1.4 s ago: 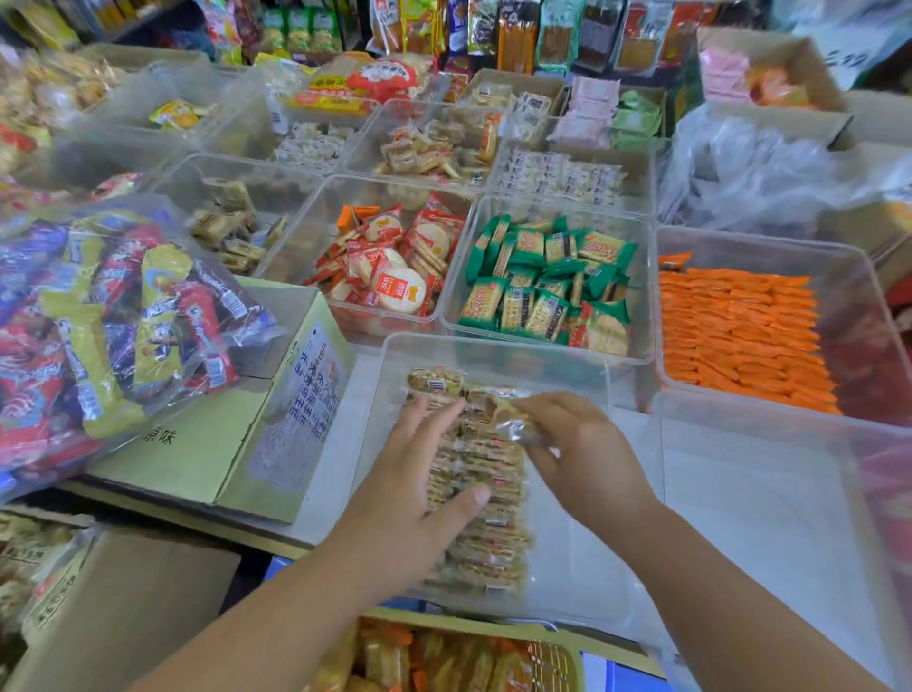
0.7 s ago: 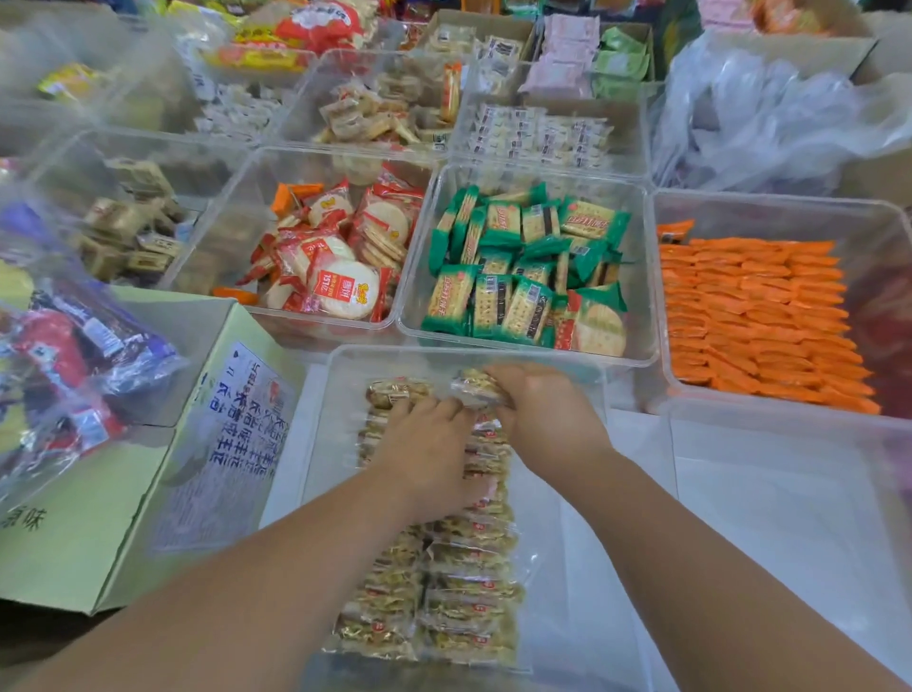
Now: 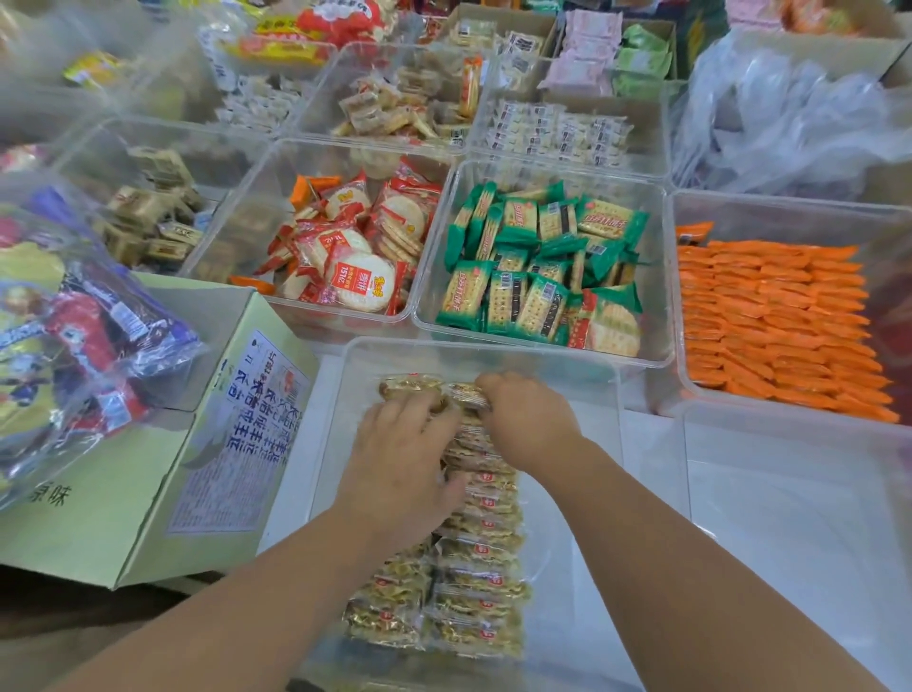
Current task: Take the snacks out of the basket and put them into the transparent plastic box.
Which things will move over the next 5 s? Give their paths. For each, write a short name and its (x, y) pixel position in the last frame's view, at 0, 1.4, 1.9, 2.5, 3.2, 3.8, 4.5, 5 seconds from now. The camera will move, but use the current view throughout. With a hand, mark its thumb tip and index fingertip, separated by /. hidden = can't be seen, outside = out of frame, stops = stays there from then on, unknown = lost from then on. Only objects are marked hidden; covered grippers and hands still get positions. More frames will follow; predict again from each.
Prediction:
left hand: (465, 477)/(455, 416) (208, 649)/(213, 573) outside outside outside outside outside outside
right hand: (490, 405)/(483, 394) (379, 519)/(412, 474) outside outside outside outside outside outside

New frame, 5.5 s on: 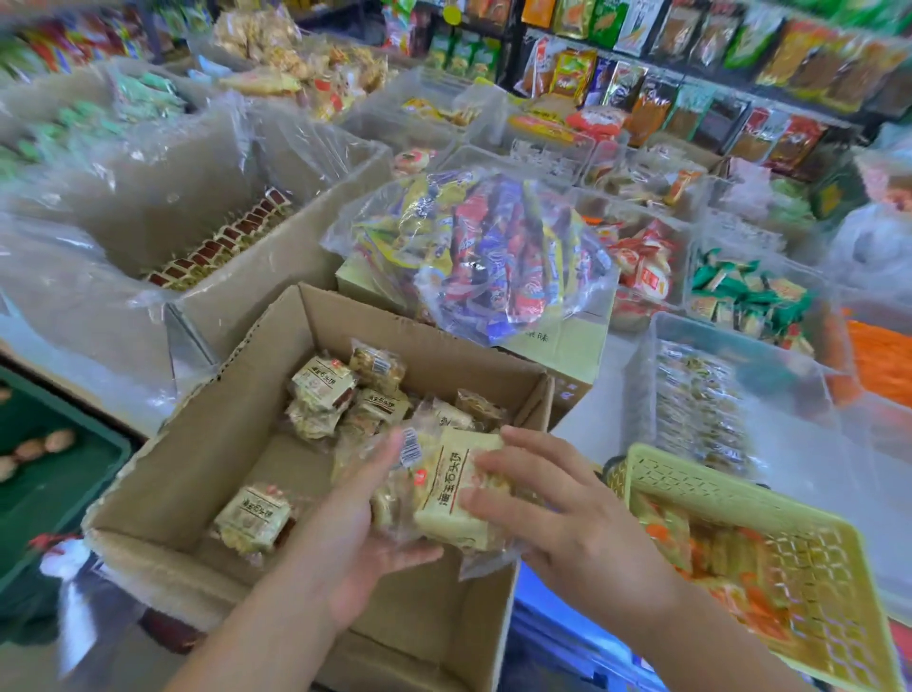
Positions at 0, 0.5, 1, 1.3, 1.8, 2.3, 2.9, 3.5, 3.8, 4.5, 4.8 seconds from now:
clear-wrapped cracker packet: (492, 549) (695, 507) (807, 469) (773, 491) (736, 501) (762, 497) (768, 505) (775, 512) stops
clear-wrapped cracker packet: (456, 488) (646, 502) (754, 496) (777, 471) (753, 475) (770, 467) (831, 463) (814, 465) (769, 489) (775, 480) (801, 492)
clear-wrapped cracker packet: (399, 468) (577, 472) (702, 470) (732, 445) (712, 449) (727, 444) (800, 454) (777, 457) (778, 459) (806, 462) (815, 467)
left hand: (413, 441)/(414, 441) (678, 507)/(603, 476) (793, 490)/(713, 467) (814, 464)/(739, 437) (776, 463)/(718, 438) (803, 461)/(727, 432) (840, 431)/(778, 425) (784, 438)/(749, 425) (780, 442)/(742, 427) (808, 451)/(762, 424) (807, 432)/(773, 425)
right hand: (506, 509)/(470, 484) (792, 529)/(765, 496) (866, 484)/(853, 468) (840, 472)/(828, 481) (791, 494)/(818, 504) (792, 463)/(824, 490) (857, 470)/(839, 422) (855, 463)/(812, 453) (813, 483)/(798, 486) (782, 463)/(782, 471) (831, 540)/(812, 456)

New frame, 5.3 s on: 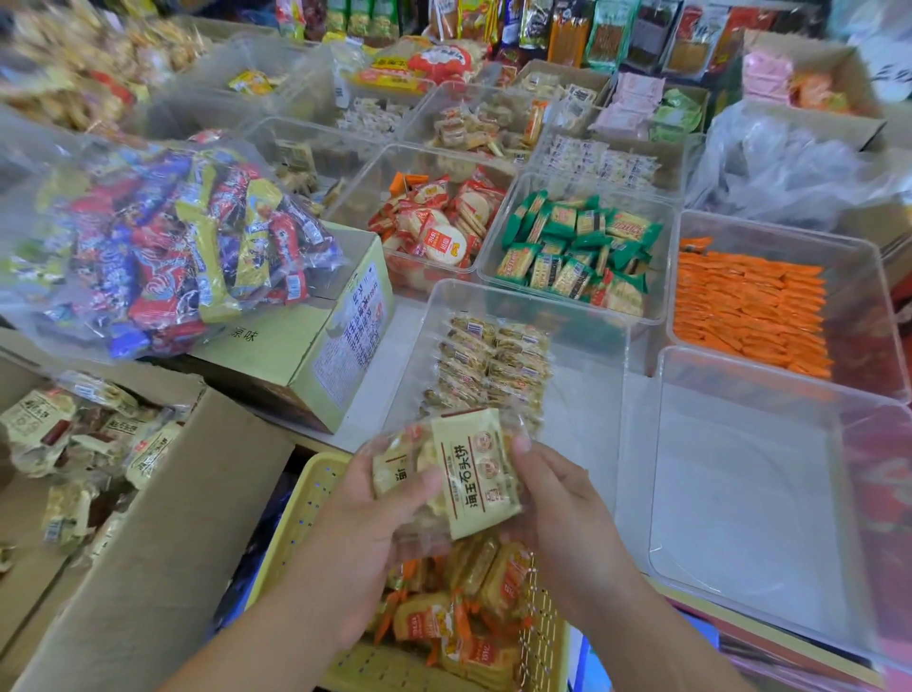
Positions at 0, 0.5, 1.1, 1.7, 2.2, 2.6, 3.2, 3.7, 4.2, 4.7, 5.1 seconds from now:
clear-wrapped cracker packet: (475, 471) (487, 460) (566, 435) (539, 464) (564, 458) (564, 458) (564, 458) hidden hidden hidden hidden
clear-wrapped cracker packet: (399, 471) (431, 469) (413, 464) (405, 456) (462, 447) (579, 379) (552, 443) hidden hidden hidden hidden
left hand: (448, 473)/(424, 436) (419, 437)/(415, 423) (399, 440)/(397, 424) (363, 431)/(395, 423) (480, 481)/(474, 415) (462, 448)/(421, 380) (446, 449)/(397, 383) (296, 529)/(293, 460) outside outside/(9, 546) (38, 541)/(48, 510)
right hand: (513, 436)/(473, 448) (424, 510)/(472, 411) (600, 429)/(573, 426) (560, 468)/(568, 481) (496, 410)/(451, 443) (593, 389)/(575, 367) (577, 444)/(580, 454) (428, 418)/(438, 400) outside/(21, 524) (150, 528)/(157, 500) (151, 529)/(174, 485)

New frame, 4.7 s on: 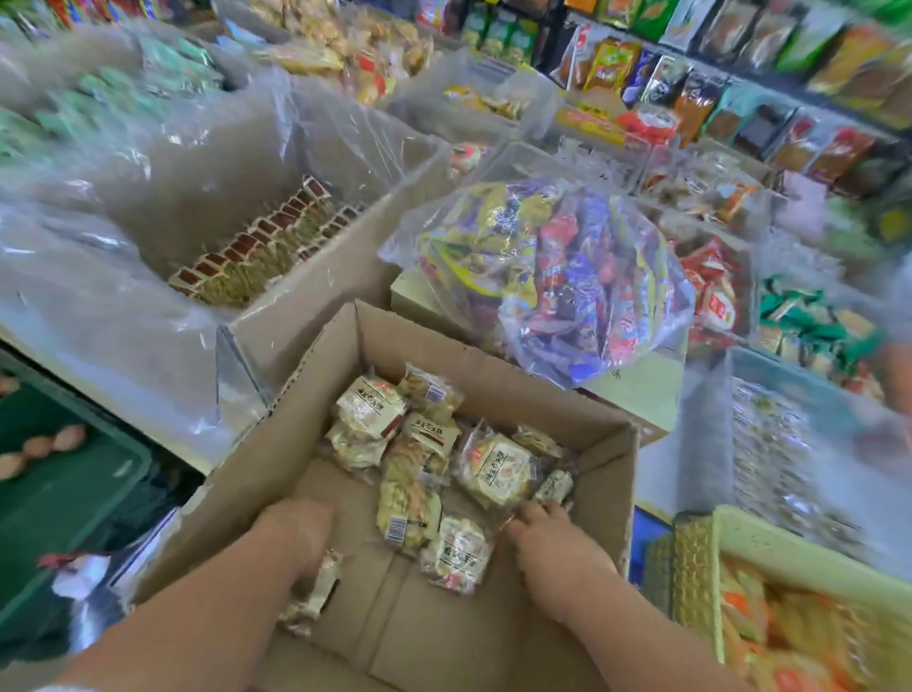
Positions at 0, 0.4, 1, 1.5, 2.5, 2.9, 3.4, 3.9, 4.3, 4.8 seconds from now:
clear-wrapped cracker packet: hidden hidden (510, 543) (615, 521) (641, 556) (778, 537) outside outside outside outside
clear-wrapped cracker packet: (459, 554) (459, 554) (459, 554) (459, 554) (476, 571) (524, 511) (824, 609) outside (881, 575) (866, 542)
left hand: (306, 596)/(317, 530) (430, 541)/(419, 508) (448, 638)/(448, 548) (414, 632)/(417, 596) (512, 585)/(479, 554) (597, 524)/(559, 490) outside/(873, 596) outside outside outside/(890, 529)
right hand: (540, 547)/(507, 515) (525, 545)/(517, 501) (547, 533)/(522, 495) (640, 543)/(636, 508) (695, 569)/(656, 536) (858, 545)/(756, 503) outside outside outside outside

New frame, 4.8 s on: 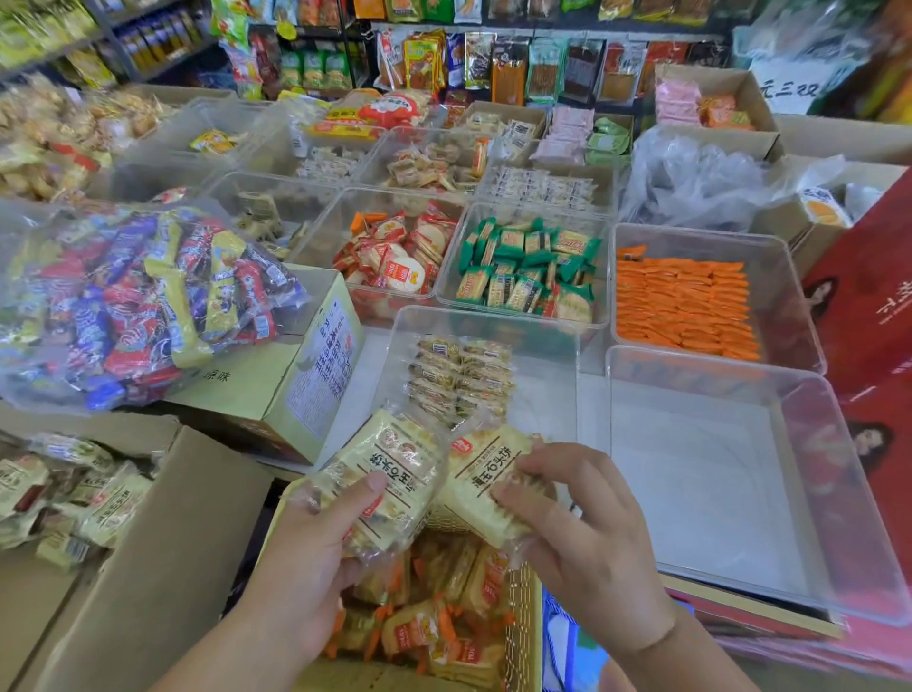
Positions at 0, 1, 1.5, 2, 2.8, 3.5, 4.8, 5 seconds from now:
clear-wrapped cracker packet: (492, 478) (520, 457) (531, 397) (520, 412) (525, 422) (529, 430) stops
clear-wrapped cracker packet: (382, 478) (429, 459) (407, 447) (404, 452) (394, 445) (454, 427) (512, 406) (518, 403)
clear-wrapped cracker packet: hidden hidden hidden hidden hidden (397, 443) (347, 457) (384, 460)
left hand: (388, 486)/(371, 461) (425, 465)/(405, 441) (389, 450)/(378, 427) (400, 459)/(378, 435) (384, 452)/(377, 433) (421, 453)/(407, 427) (351, 450)/(339, 447) (399, 460)/(367, 450)
right hand: (529, 493)/(505, 477) (514, 443)/(507, 431) (529, 400)/(512, 388) (558, 393)/(532, 393) (460, 392)/(461, 379) (422, 449)/(447, 389) (396, 416)/(406, 393) (346, 535)/(388, 408)

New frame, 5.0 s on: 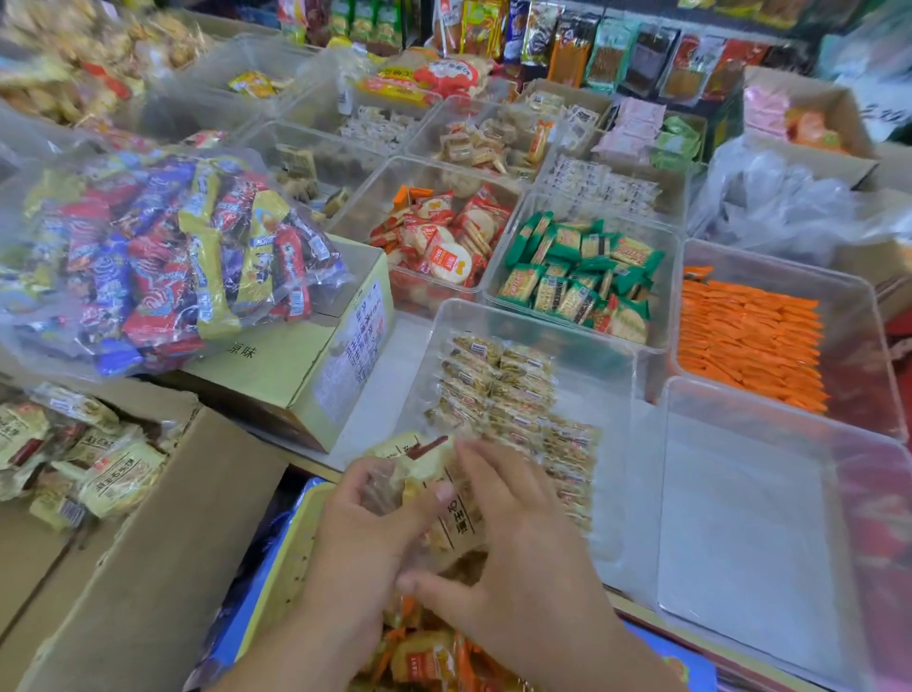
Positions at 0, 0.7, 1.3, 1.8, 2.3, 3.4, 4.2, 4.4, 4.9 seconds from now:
clear-wrapped cracker packet: (445, 499) (498, 484) (572, 402) (558, 419) (551, 421) (575, 419) stops
clear-wrapped cracker packet: hidden (457, 447) (443, 460) (426, 457) (421, 464) (509, 489) (576, 370) (567, 399) (562, 410)
clear-wrapped cracker packet: hidden (431, 440) (407, 424) (387, 424) (381, 430) (460, 499) (461, 443) stops
left hand: (461, 501)/(416, 475) (474, 490)/(450, 461) (428, 455)/(421, 445) (396, 460)/(404, 455) (400, 456)/(397, 447) (483, 468)/(482, 482) (456, 427)/(455, 438) (441, 437)/(449, 441) (435, 440)/(444, 438)
right hand: (395, 587)/(447, 431) (461, 541)/(495, 440) (606, 397)/(563, 387) (580, 418)/(577, 425) (553, 403)/(566, 390) (524, 509)/(515, 488) (600, 374)/(583, 364) (599, 393)/(582, 392) (578, 402)/(578, 411)

